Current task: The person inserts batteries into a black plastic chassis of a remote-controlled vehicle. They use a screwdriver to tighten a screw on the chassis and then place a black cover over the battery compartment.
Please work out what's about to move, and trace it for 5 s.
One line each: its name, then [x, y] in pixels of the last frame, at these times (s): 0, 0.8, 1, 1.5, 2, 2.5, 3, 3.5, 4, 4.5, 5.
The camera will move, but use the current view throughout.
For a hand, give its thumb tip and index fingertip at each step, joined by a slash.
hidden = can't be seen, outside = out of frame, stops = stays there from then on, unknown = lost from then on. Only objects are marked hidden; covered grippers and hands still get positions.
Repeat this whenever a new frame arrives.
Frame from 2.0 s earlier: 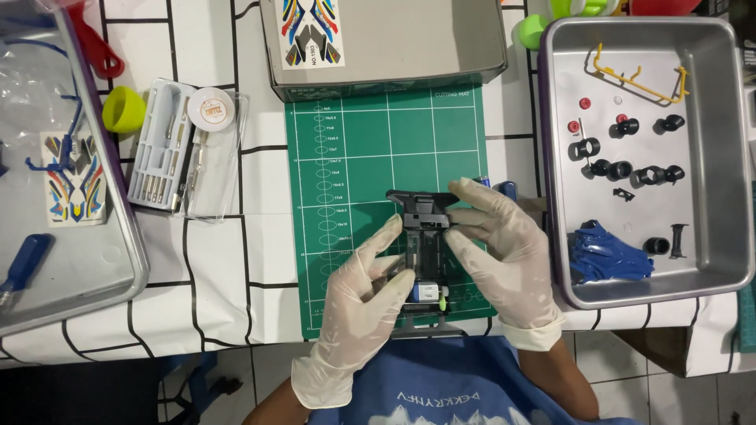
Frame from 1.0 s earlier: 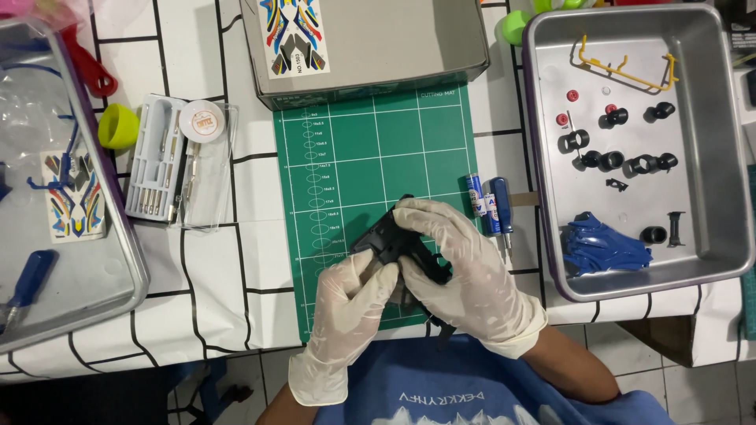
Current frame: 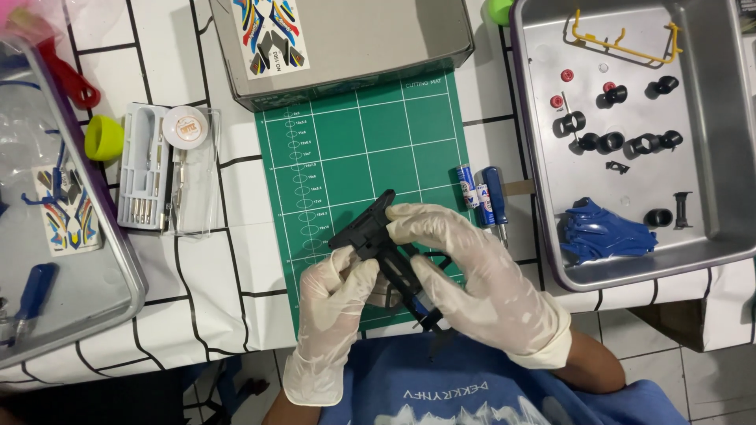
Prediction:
black toy car chassis: [399, 269] [400, 278] [394, 281] [402, 285] [372, 282] [395, 320] [403, 316] [403, 302] stops
blue-handled screwdriver: [496, 203] [496, 203] [496, 203] [496, 203] [496, 203] [496, 203] [505, 193] [460, 280] [453, 293] [458, 299] [453, 296]
blue and white AA battery: [486, 205] [486, 205] [486, 205] [486, 205] [486, 205] [486, 205] [488, 208] [521, 195] stops
left hand: [375, 261]/[376, 272] [368, 258]/[375, 254] [361, 255]/[362, 264] [372, 256]/[380, 247] [339, 267]/[323, 299] [371, 301]/[330, 328] [377, 306]/[342, 334] [373, 281]/[350, 317] [373, 279]/[357, 314] [372, 279]/[346, 316] [373, 278]/[346, 315]
right hand: [419, 258]/[395, 232] [483, 212]/[484, 167] [484, 209]/[483, 166] [412, 259]/[404, 244] [644, 187]/[622, 167] [498, 196]/[475, 171] [514, 190]/[507, 163] [486, 295]/[495, 260] [471, 312]/[455, 292] [475, 322]/[460, 300] [473, 311]/[457, 294]

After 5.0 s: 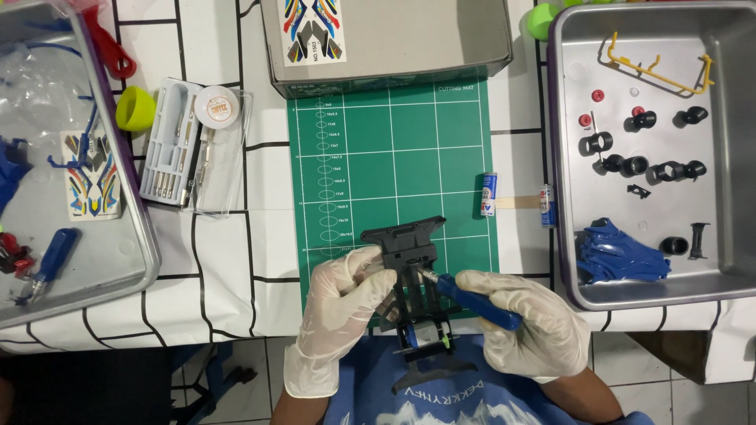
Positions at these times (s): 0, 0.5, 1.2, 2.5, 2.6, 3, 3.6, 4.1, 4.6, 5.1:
blue-handled screwdriver: [470, 299] [467, 306] [474, 281] [467, 267] [467, 269] [466, 269] [487, 284] [475, 281] [442, 298] hidden
left hand: [389, 274]/[358, 308] [390, 274]/[362, 308] [395, 276]/[374, 308] [392, 272]/[354, 305] [391, 271]/[358, 304] [391, 271]/[363, 302] [389, 270]/[377, 290] [388, 269]/[360, 310] [394, 269]/[372, 294] [400, 271]/[399, 260]
right hand: [486, 317]/[475, 298] [477, 325]/[492, 299] [493, 295]/[514, 263] [492, 279]/[507, 250] [488, 282]/[501, 254] [491, 281]/[502, 255] [509, 298]/[520, 278] [436, 287]/[438, 265] [421, 278]/[421, 265] [428, 270]/[447, 266]

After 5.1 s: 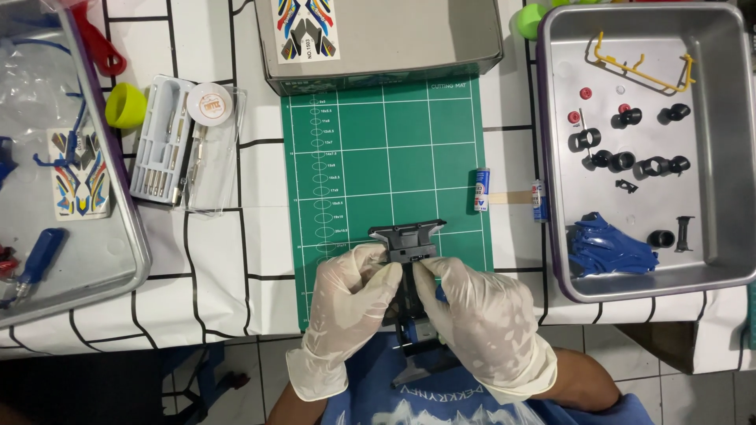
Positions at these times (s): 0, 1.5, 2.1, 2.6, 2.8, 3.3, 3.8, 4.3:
blue and white AA battery: [482, 190] [482, 190] [484, 194] [504, 254] [488, 286] [436, 295] [451, 274] [437, 271]
left hand: [397, 266]/[396, 256] [392, 265]/[364, 307] [391, 263]/[371, 303] [390, 265]/[374, 291] [393, 265]/[388, 248] stops
right hand: [425, 264]/[445, 257] [471, 138]/[469, 128] [493, 187]/[489, 171] [491, 280]/[505, 225] [484, 300]/[500, 262] [450, 317]/[433, 285] [457, 292]/[454, 246] [427, 275]/[439, 244]

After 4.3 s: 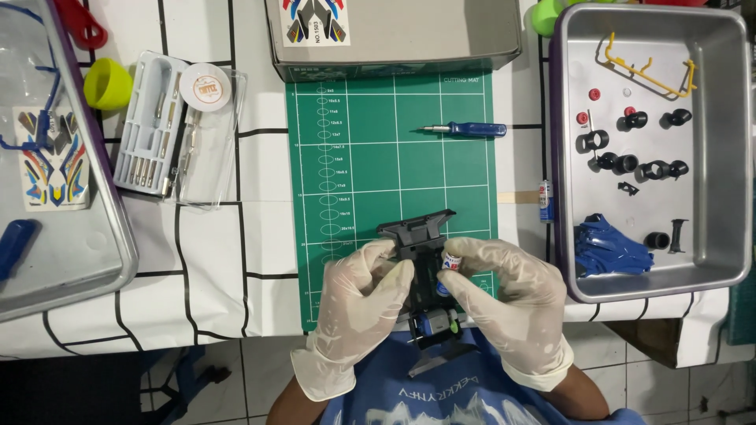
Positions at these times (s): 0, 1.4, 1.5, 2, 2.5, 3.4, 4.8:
blue and white AA battery: [448, 274] [432, 267] [433, 268] [424, 266] hidden hidden [430, 277]
left hand: [408, 268]/[397, 245] [409, 265]/[397, 248] [408, 265]/[396, 247] [402, 266]/[388, 247] [415, 269]/[397, 259] [415, 268]/[398, 260] [396, 255]/[358, 286]
right hand: [441, 279]/[455, 247] [426, 265]/[434, 244] [426, 269]/[436, 246] [420, 265]/[428, 254] [421, 269]/[429, 255] [421, 280]/[427, 264] [625, 301]/[613, 276]

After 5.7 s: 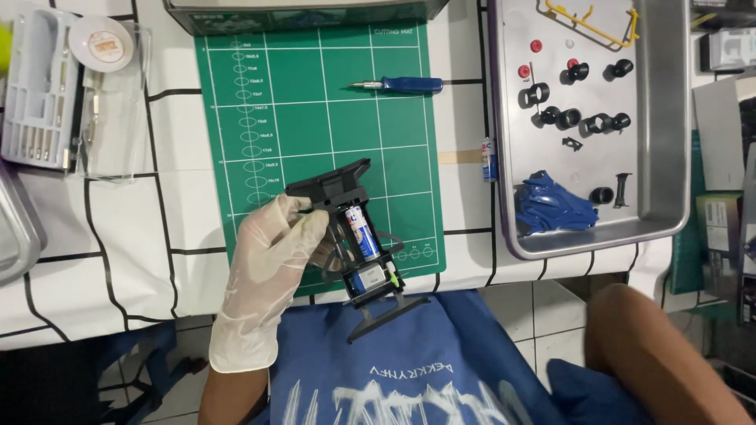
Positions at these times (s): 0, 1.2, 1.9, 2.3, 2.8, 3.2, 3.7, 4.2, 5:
black toy car chassis: [356, 242] [346, 254] [354, 254] [349, 253] [350, 253] [344, 249] [333, 241] [341, 233] [352, 227]
blue and white AA battery: [489, 159] [458, 196] [332, 249] [332, 249] [330, 253] [338, 256] [330, 246] [331, 234] [345, 228]
left hand: [320, 219]/[325, 211] [317, 235]/[322, 223] [315, 242]/[321, 219] [322, 232]/[321, 221] [320, 233]/[321, 223] [318, 236]/[316, 224] [322, 227]/[277, 272] [338, 237]/[342, 199] [371, 245]/[362, 233]
right hand: [725, 315]/[727, 320] [435, 206]/[447, 189] [330, 255]/[332, 217] [324, 237]/[315, 208] [319, 242]/[314, 220] [333, 245]/[314, 223] [351, 237]/[360, 216] [355, 228]/[359, 204] [371, 230]/[373, 202]

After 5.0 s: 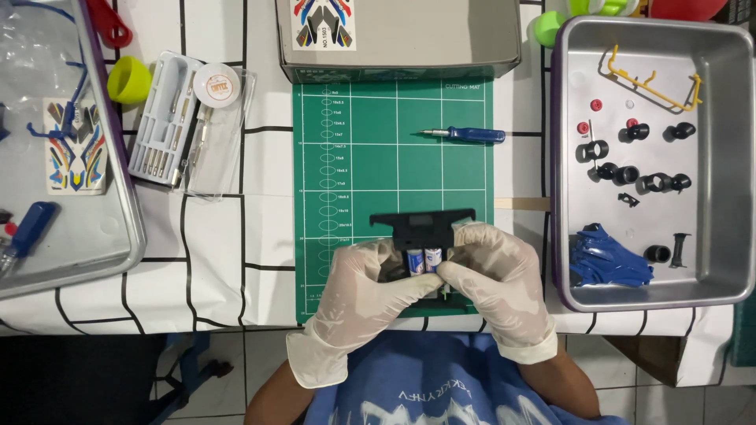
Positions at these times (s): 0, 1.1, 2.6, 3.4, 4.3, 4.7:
black toy car chassis: [425, 262] [409, 273] [453, 312] [440, 301] [438, 297] [434, 300]
blue and white AA battery: [416, 262] hidden [433, 303] stops
left hand: [442, 281]/[432, 269] [437, 279]/[433, 269] [460, 338]/[460, 299] [457, 319]/[452, 312] [455, 311]/[452, 296] [452, 315]/[440, 310]
right hand: [443, 267]/[447, 242] [430, 352]/[459, 300] [498, 293]/[490, 300] [488, 314]/[464, 258] [472, 263]/[471, 271] [471, 270]/[481, 299]

